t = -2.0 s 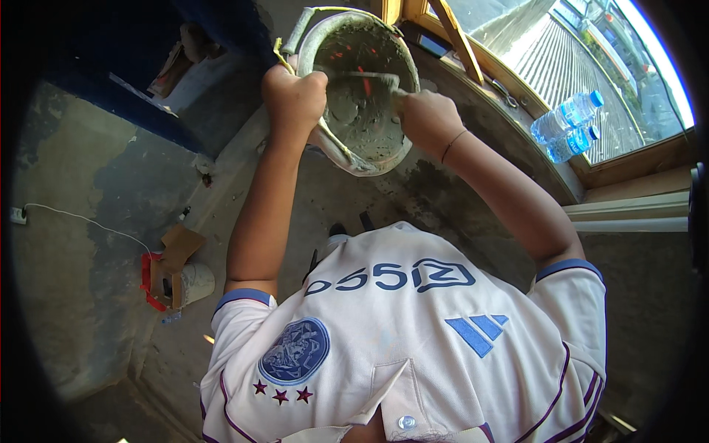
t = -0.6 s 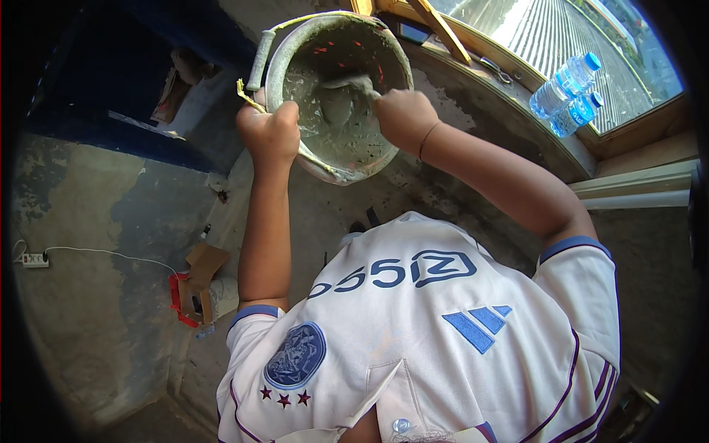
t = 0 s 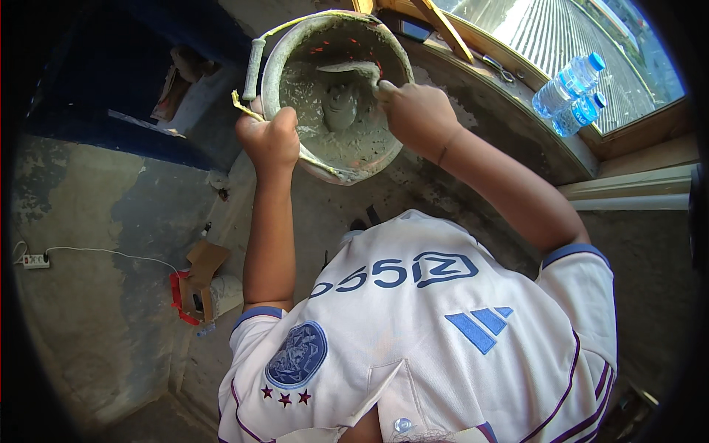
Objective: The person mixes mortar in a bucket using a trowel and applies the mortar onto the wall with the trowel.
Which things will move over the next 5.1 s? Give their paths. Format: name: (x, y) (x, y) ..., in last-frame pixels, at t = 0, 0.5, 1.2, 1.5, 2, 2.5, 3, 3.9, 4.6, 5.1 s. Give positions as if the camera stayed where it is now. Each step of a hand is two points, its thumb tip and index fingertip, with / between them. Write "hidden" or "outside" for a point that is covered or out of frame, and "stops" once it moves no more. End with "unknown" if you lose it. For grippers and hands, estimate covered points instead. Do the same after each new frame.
mortar-stained orange bucket: (338, 97) (339, 97) (345, 106) (352, 112) (369, 130) (352, 188) (374, 220) (381, 222) (380, 217) (379, 216)
masonry trowel: (360, 71) (358, 100) (354, 84) (355, 88) (414, 130) (422, 206) (434, 189) (439, 166) stops
left hand: (289, 109)/(291, 100) (291, 114)/(292, 108) (297, 121)/(300, 113) (305, 123)/(308, 115) (330, 137)/(331, 137) (340, 203)/(341, 203) (363, 234)/(362, 238) (372, 236)/(370, 241) (371, 230)/(368, 234) (372, 229)/(367, 234)
right hand: (396, 109)/(398, 109) (396, 133)/(400, 127) (395, 114)/(404, 106) (397, 121)/(401, 106) (445, 167)/(449, 153) (430, 232)/(434, 228) (432, 208)/(433, 209) (438, 186)/(441, 191) stops

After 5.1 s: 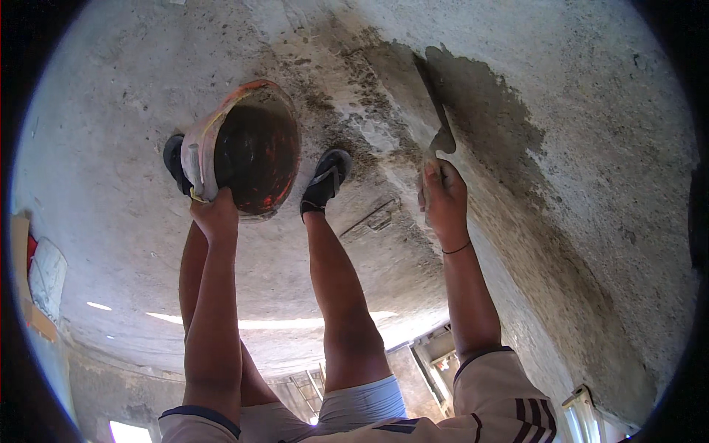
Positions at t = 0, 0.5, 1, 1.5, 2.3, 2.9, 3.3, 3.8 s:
masonry trowel: (435, 116) (431, 124) (431, 102) (442, 129) (424, 113) (438, 112) (450, 125) (439, 123)
left hand: (227, 187)/(217, 189) (226, 185)/(219, 185) (225, 183)/(220, 186) (226, 183)/(222, 184) (228, 183)/(223, 182) (229, 181)/(224, 180) stops
right hand: (429, 166)/(423, 169) (426, 180)/(425, 183) (428, 151)/(419, 157) (431, 178)/(420, 176) (416, 161)/(406, 161) (436, 159)/(423, 160) (437, 174)/(423, 173) (421, 164)/(418, 158)

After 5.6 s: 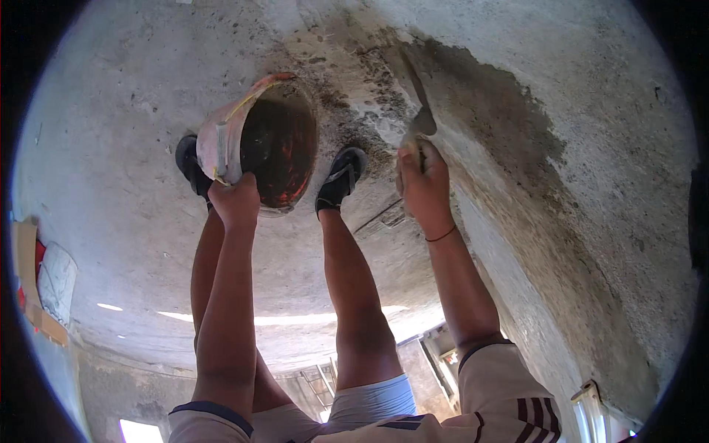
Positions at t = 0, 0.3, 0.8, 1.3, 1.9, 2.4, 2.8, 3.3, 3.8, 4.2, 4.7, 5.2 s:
masonry trowel: (417, 100) (497, 142) (445, 100) (464, 112) (312, 172) (359, 191) (333, 194) (333, 132) (364, 153) (519, 211) (585, 279) (548, 208)
left hand: (247, 172)/(244, 177) (247, 170)/(244, 173) (243, 171)/(239, 175) (248, 170)/(245, 175) (240, 166)/(236, 168) (227, 168)/(225, 167) (224, 165)/(223, 167) (229, 167)/(223, 165) (231, 162)/(226, 159) (232, 160)/(223, 153) (228, 166)/(220, 154) (230, 166)/(217, 155)
right hand: (408, 147)/(406, 149) (449, 180)/(449, 172) (426, 147)/(429, 145) (445, 168)/(442, 166) (337, 201)/(337, 208) (375, 210)/(379, 215) (354, 230)/(358, 215) (351, 167)/(351, 151) (389, 199)/(399, 181) (482, 252)/(481, 248) (525, 296)/(512, 288) (520, 265)/(500, 261)

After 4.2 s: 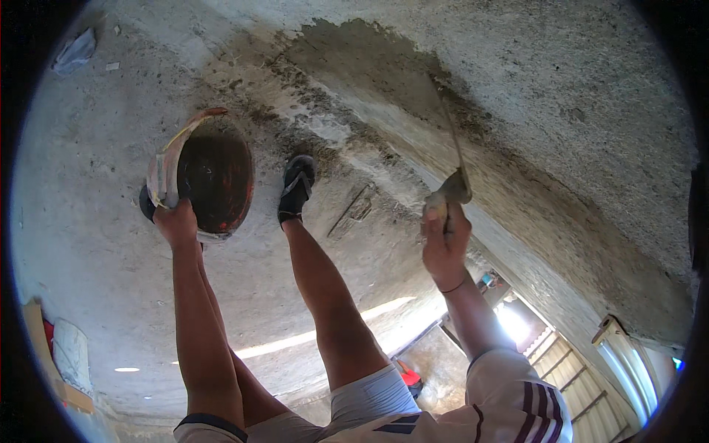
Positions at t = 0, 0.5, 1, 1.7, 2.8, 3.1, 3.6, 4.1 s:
masonry trowel: (454, 155) (551, 200) (481, 139) (488, 165) (253, 185) (224, 202) (218, 177) (244, 158)
left hand: (179, 196)/(172, 193) (178, 203)/(171, 194) (178, 201)/(167, 195) (177, 202)/(169, 196) (183, 200)/(171, 190) (181, 196)/(174, 193) (179, 198)/(172, 194) (181, 224)/(179, 226)
right hand: (427, 209)/(427, 206) (483, 240)/(468, 237) (469, 210)/(449, 213) (459, 225)/(446, 225) (284, 219)/(287, 209) (240, 210)/(244, 204) (235, 188)/(235, 177) (276, 196)/(280, 177)

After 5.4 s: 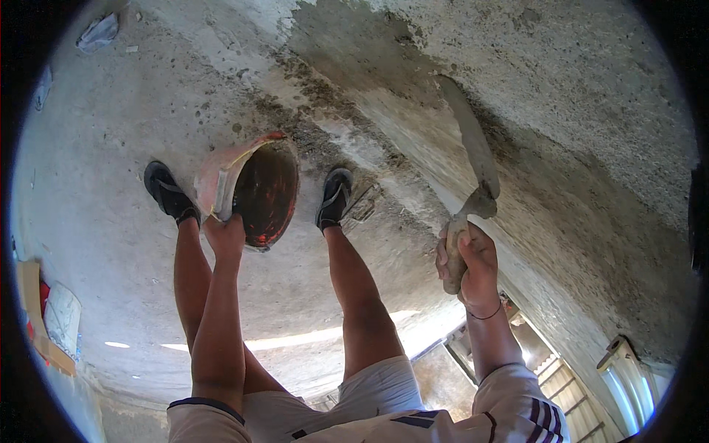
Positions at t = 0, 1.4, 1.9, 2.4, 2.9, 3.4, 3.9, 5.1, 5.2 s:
masonry trowel: (476, 155) (466, 137) (470, 173) (476, 160) (446, 140) (463, 149) (465, 138) (469, 172) (456, 149)
right hand: (463, 233)/(445, 239) (436, 203)/(423, 203) (441, 232)/(437, 228) (433, 226)/(426, 222) (423, 201)/(419, 201) (431, 204)/(421, 206) (437, 198)/(428, 201) (436, 221)/(419, 227) (428, 209)/(415, 217)

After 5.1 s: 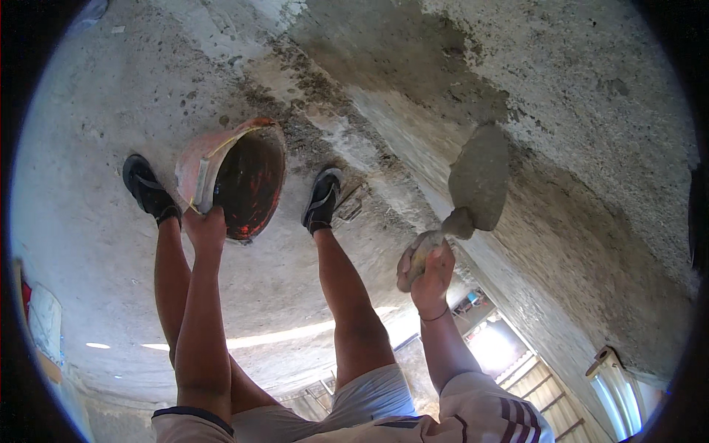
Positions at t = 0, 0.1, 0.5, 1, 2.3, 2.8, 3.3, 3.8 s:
mortar-stained orange bucket: (235, 178) (234, 178) (233, 177) (235, 174) (233, 173) (235, 171) (230, 168) (226, 166)
masonry trowel: (476, 186) (467, 163) (454, 182) (453, 165) (462, 198) (426, 173) (355, 183) (242, 185)
left hand: (214, 209)/(208, 198) (214, 209)/(208, 199) (213, 208)/(207, 198) (215, 205)/(208, 196) (212, 202)/(207, 199) (211, 200)/(206, 197) (210, 200)/(198, 189) (205, 194)/(203, 198)
right hand: (440, 235)/(421, 239) (435, 224)/(419, 230) (414, 235)/(406, 237) (419, 224)/(409, 231) (409, 237)/(401, 232) (389, 220)/(379, 220) (346, 227)/(342, 235) (258, 202)/(264, 200)

